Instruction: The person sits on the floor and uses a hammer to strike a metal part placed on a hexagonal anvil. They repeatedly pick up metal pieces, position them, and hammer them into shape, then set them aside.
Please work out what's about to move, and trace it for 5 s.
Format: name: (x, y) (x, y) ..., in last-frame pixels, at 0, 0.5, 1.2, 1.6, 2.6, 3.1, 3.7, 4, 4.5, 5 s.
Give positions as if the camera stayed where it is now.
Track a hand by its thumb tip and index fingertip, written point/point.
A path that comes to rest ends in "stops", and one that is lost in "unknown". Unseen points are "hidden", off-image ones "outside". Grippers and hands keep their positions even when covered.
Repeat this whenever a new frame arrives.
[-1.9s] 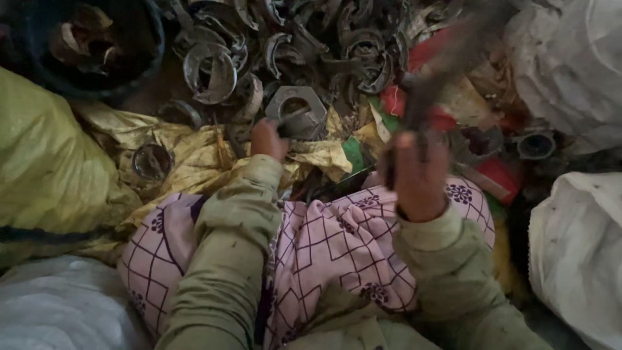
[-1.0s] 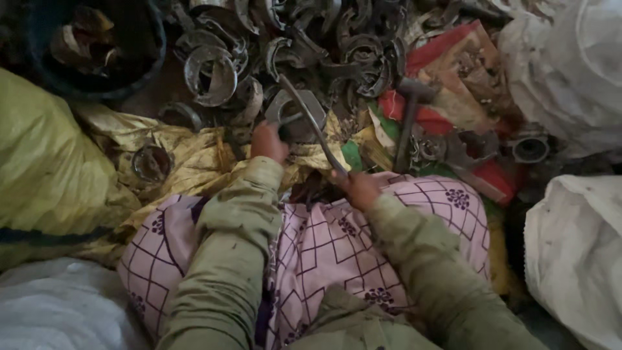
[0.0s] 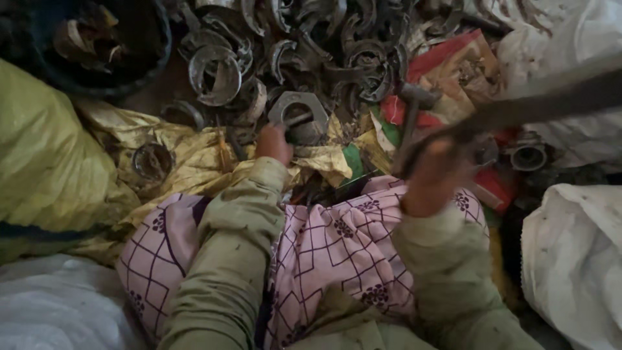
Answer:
long curved machete blade: (530, 107) (523, 85) (541, 111) (421, 65) (322, 106) (529, 116) (522, 75) (334, 77) (320, 117) (341, 99)
right hand: (427, 154)/(409, 153) (465, 142)/(452, 141) (442, 150)/(427, 154) (406, 147)/(403, 162) (351, 166)/(354, 170) (432, 149)/(417, 150) (405, 147)/(394, 149) (352, 157)/(360, 163) (338, 169)/(352, 176) (355, 158)/(366, 143)

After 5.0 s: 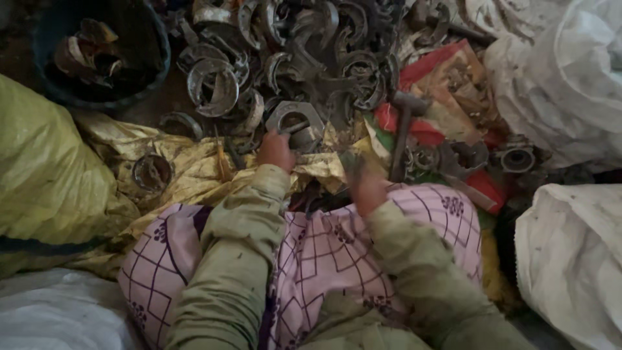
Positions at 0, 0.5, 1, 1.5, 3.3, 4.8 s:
long curved machete blade: (335, 107) (513, 93) (390, 69) (387, 66) (422, 60) (370, 85)
right hand: (350, 165)/(361, 150) (423, 149)/(415, 146) (385, 149)/(377, 161) (385, 148)/(385, 144) (408, 144)/(405, 137) (361, 160)/(364, 155)

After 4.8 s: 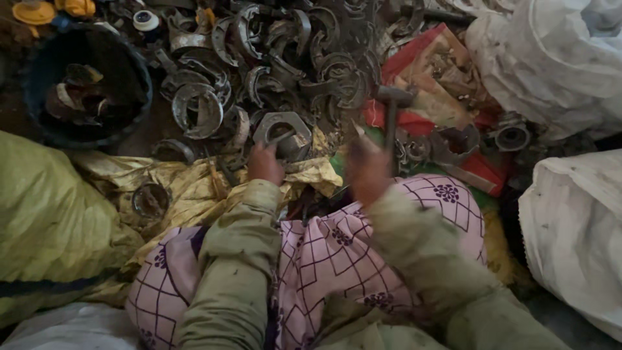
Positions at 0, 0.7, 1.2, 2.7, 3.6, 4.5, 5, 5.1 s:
long curved machete blade: (355, 83) (319, 127) (368, 73) (290, 103) (442, 46) (300, 136) (321, 100) (301, 124)
right hand: (357, 158)/(359, 152) (338, 168)/(344, 165) (356, 151)/(358, 151) (338, 166)/(344, 170) (384, 136)/(378, 146) (330, 174)/(339, 177) (341, 158)/(350, 149) (330, 170)/(341, 162)

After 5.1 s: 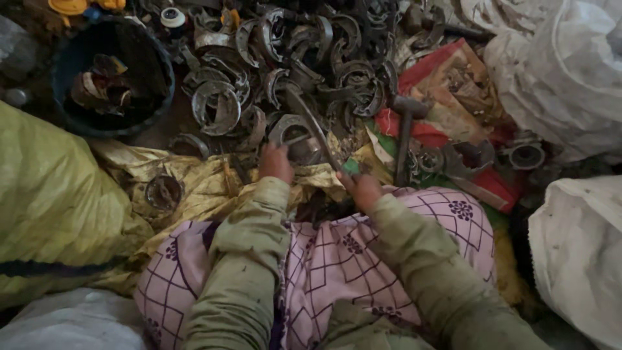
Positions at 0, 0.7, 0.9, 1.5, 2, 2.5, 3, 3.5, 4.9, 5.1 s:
long curved machete blade: (313, 128) (318, 104) (408, 56) (375, 62) (356, 70) (316, 112) (315, 134) (419, 90) (369, 133) (370, 124)
small curved metal brake shoe: (295, 141) (297, 141) (297, 140) (297, 141) (296, 140) (295, 140) (295, 141) (295, 142) (307, 135) (313, 129)
left hand: (285, 158)/(287, 147) (289, 159)/(290, 147) (287, 159)/(289, 148) (291, 156)/(291, 152) (292, 161)/(289, 152) (292, 160)/(290, 150) (290, 159)/(287, 150) (288, 159)/(287, 153) (303, 138)/(298, 135) (308, 130)/(305, 129)
right hand: (338, 176)/(350, 169) (348, 169)/(357, 168) (388, 147)/(388, 145) (380, 151)/(381, 156) (373, 154)/(376, 160) (348, 164)/(347, 166) (348, 163)/(352, 173) (369, 155)/(371, 161) (350, 174)/(349, 184) (360, 174)/(356, 181)

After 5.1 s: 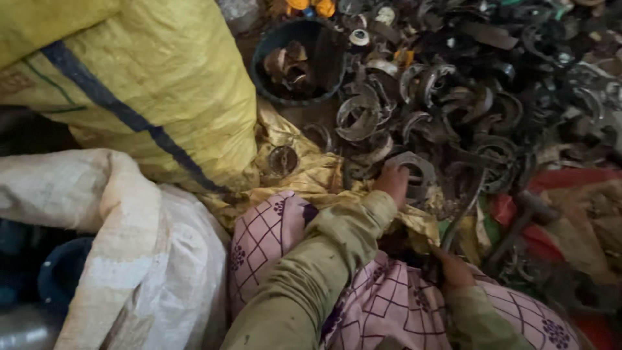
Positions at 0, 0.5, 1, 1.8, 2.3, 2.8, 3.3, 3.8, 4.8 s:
long curved machete blade: (468, 202) (462, 208) (458, 206) (444, 206) (440, 187) (423, 166) (405, 181) (561, 182) (468, 147)
small curved metal brake shoe: (410, 177) (408, 180) (398, 182) (385, 179) (385, 179) (366, 172) (352, 176) (387, 181) (393, 179)
left hand: (405, 176)/(403, 174) (403, 207)/(401, 181) (395, 198)/(398, 178) (371, 190)/(381, 179) (374, 186)/(382, 178) (361, 184)/(363, 164) (350, 182)/(354, 162) (374, 190)/(382, 179) (380, 183)/(385, 178)
right hand: (433, 242)/(425, 246) (431, 247)/(422, 249) (428, 248)/(417, 249) (413, 245)/(413, 252) (426, 238)/(430, 241) (385, 214)/(388, 215) (370, 217)/(367, 236) (469, 249)/(451, 247) (448, 240)/(444, 253)

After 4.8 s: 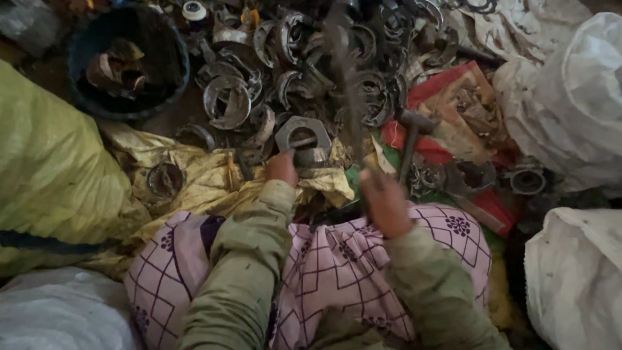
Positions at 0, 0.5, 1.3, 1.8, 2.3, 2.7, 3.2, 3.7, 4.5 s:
long curved machete blade: (350, 87) (339, 120) (363, 103) (379, 101) (310, 124) (344, 106) (333, 108) (343, 98) (323, 119)
small curved metal brake shoe: (302, 144) (299, 144) (298, 146) (305, 158) (310, 164) stops
left hand: (292, 153)/(295, 146) (286, 160)/(288, 152) (292, 157)/(287, 141) (297, 158)/(298, 157) (304, 183)/(298, 170) (304, 175)/(301, 170) (307, 185)/(301, 172) (307, 178)/(302, 172) (308, 178)/(302, 172)
right hand: (366, 179)/(369, 192) (351, 184)/(356, 196) (354, 179)/(356, 186) (360, 176)/(360, 175) (332, 181)/(345, 190) (343, 178)/(352, 183) (343, 185)/(351, 183) (345, 183)/(355, 180) (336, 179)/(346, 186)

